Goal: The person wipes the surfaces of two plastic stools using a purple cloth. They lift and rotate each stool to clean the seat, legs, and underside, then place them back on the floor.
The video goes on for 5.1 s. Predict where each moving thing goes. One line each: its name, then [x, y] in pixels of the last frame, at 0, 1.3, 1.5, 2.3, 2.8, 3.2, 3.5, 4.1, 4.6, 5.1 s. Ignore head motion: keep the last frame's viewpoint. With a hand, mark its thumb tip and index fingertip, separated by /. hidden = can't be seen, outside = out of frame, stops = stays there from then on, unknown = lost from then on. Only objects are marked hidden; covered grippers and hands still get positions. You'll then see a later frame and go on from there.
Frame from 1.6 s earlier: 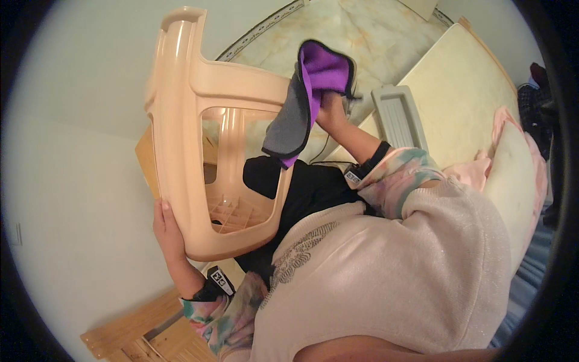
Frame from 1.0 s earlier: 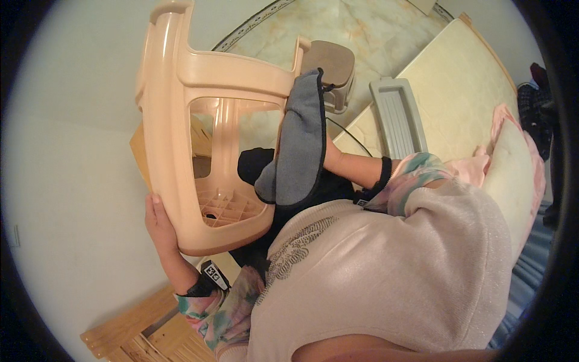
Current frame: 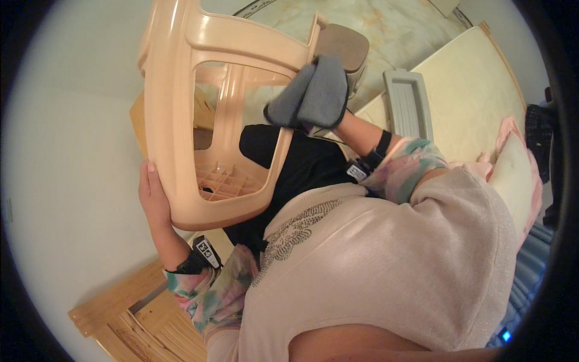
orange plastic stool: [217, 113] [227, 122] [226, 121] [191, 104] [158, 109] [154, 112] [145, 117] [154, 126] [168, 114] [143, 124]
purple and gray cloth: [309, 95] [315, 145] [315, 152] [244, 27] [200, 89] [204, 71] [202, 23] [188, 29] [220, 12] [219, 25]
left hand: [149, 163]/[159, 164] [151, 160]/[159, 157] [152, 160]/[160, 156] [165, 142]/[164, 140] [163, 135]/[158, 132] [167, 145]/[163, 154] [165, 144]/[160, 155] [155, 166]/[142, 155] [87, 205]/[106, 185] [110, 188]/[132, 202]
right hand: [294, 92]/[291, 88] [293, 145]/[293, 140] [293, 154]/[294, 149] [242, 45]/[232, 20] [208, 91]/[189, 71] [202, 63]/[185, 40] outside outside outside [211, 2]/outside

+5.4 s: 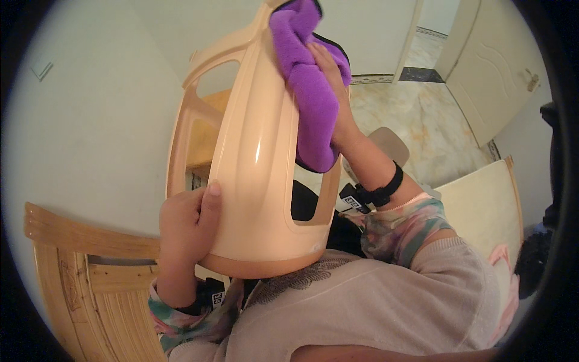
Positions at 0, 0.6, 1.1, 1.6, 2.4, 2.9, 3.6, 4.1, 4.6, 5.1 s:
orange plastic stool: [255, 154] [250, 148] [246, 164] [262, 149] [265, 154] [267, 167] [279, 176] [277, 192] [270, 182] [257, 179]
purple and gray cloth: [312, 86] [312, 108] [315, 68] [297, 183] [308, 104] [312, 94] [303, 219] [305, 201] [334, 222] [309, 187]
left hand: [215, 183]/[209, 207] [287, 201]/[262, 213] [291, 212]/[264, 224] [289, 182]/[256, 178] [294, 182]/[261, 178] [307, 218]/[270, 196] [274, 199]/[258, 196] [264, 167]/[250, 176] [273, 170]/[255, 179] [282, 174]/[259, 179]
right hand: [299, 92]/[309, 51] [297, 97]/[293, 69] [300, 55]/[298, 39] [313, 229]/[301, 183] [298, 82]/[304, 61] [294, 82]/[295, 58] [327, 273]/[302, 266] [316, 249]/[317, 229] [325, 248]/[325, 221] [302, 191]/[296, 161]

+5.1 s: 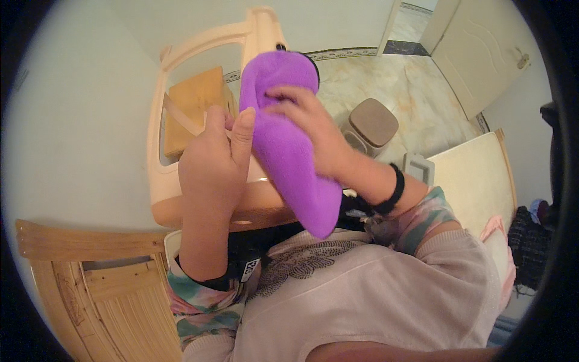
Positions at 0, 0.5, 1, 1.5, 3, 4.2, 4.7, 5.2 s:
orange plastic stool: [226, 122] [217, 120] [212, 125] [223, 133] [227, 130] [235, 130] [232, 140] [251, 117]
purple and gray cloth: [288, 136] [272, 140] [270, 175] [248, 188] [271, 179] [257, 151] [191, 173] [206, 163]
left hand: [252, 112]/[230, 126] [238, 104]/[214, 83] [274, 158]/[265, 123] [237, 212]/[223, 171] [268, 190]/[269, 166] [275, 194]/[267, 143] [182, 181]/[169, 154] [186, 172]/[183, 146]
right hand: [280, 141]/[271, 107] [257, 143]/[256, 116] [310, 86]/[297, 76] [321, 116]/[291, 122] [308, 126]/[286, 125] [311, 122]/[295, 128] [301, 127]/[282, 131] [314, 129]/[293, 139]

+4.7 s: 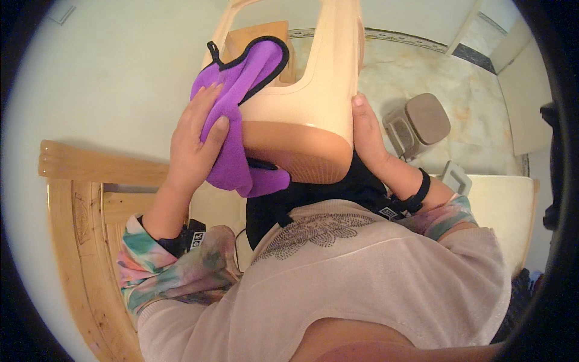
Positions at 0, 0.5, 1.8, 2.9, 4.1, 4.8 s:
orange plastic stool: [285, 91] [309, 72] [256, 75] [342, 79] [293, 79] [308, 89]
purple and gray cloth: [235, 113] [253, 106] [229, 146] [302, 60] [273, 148] [301, 108]
left hand: [225, 119]/[217, 90] [231, 110]/[234, 86] [211, 119]/[204, 102] [331, 2]/outside [264, 170]/[256, 130] [297, 123]/[289, 94]
right hand: [358, 96]/[337, 95] [370, 103]/[346, 107] [293, 126]/[303, 120] [335, 162]/[353, 161] [354, 110]/[353, 128] [377, 96]/[371, 109]

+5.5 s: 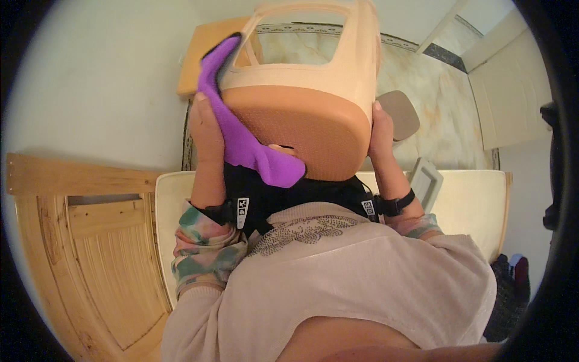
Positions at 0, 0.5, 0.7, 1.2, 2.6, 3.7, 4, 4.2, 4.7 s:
orange plastic stool: [299, 91] [299, 95] [310, 90] [301, 49] [324, 36] [357, 44] stops
purple and gray cloth: [240, 127] [279, 171] [288, 171] [294, 168] [246, 157] hidden hidden [255, 157] [251, 164]
left hand: [201, 98]/[207, 92] [234, 145]/[252, 133] [248, 148]/[268, 139] [256, 146]/[272, 146] [264, 150]/[243, 135] unknown
right hand: [376, 102]/[357, 110] [375, 91]/[357, 92] [371, 88]/[357, 89] [369, 75]/[353, 79] [364, 71]/[361, 65] [390, 139]/[380, 147] [393, 139]/[382, 142] [400, 143]/[391, 143] [423, 141]/[418, 141]

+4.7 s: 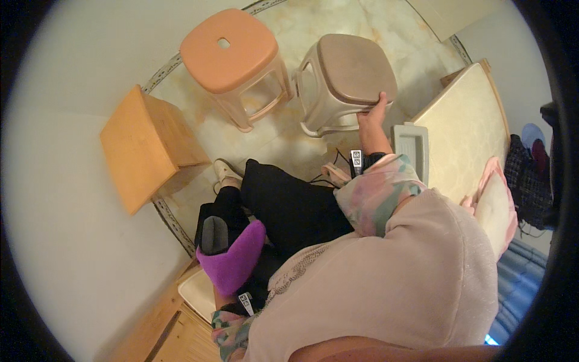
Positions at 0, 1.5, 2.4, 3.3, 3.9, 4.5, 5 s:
purple and gray cloth: [229, 256] [186, 324] [173, 212] [240, 234] [174, 204] [223, 232] [211, 205]
small brown plastic stool: [346, 83] [211, 218] [220, 220] [209, 203] [223, 210] [214, 200] [220, 206]
left hand: [224, 236]/[206, 229] [165, 341]/[149, 308] [242, 224]/[205, 203] [305, 253]/[286, 236] [236, 223]/[210, 197] [288, 250]/[265, 231] [283, 233]/[265, 213]
right hand: [383, 92]/[376, 91] [203, 138]/[199, 123] [216, 105]/[210, 106] [223, 90]/[216, 90] [235, 99]/[221, 96] [237, 86]/[228, 87] [243, 97]/[229, 88]

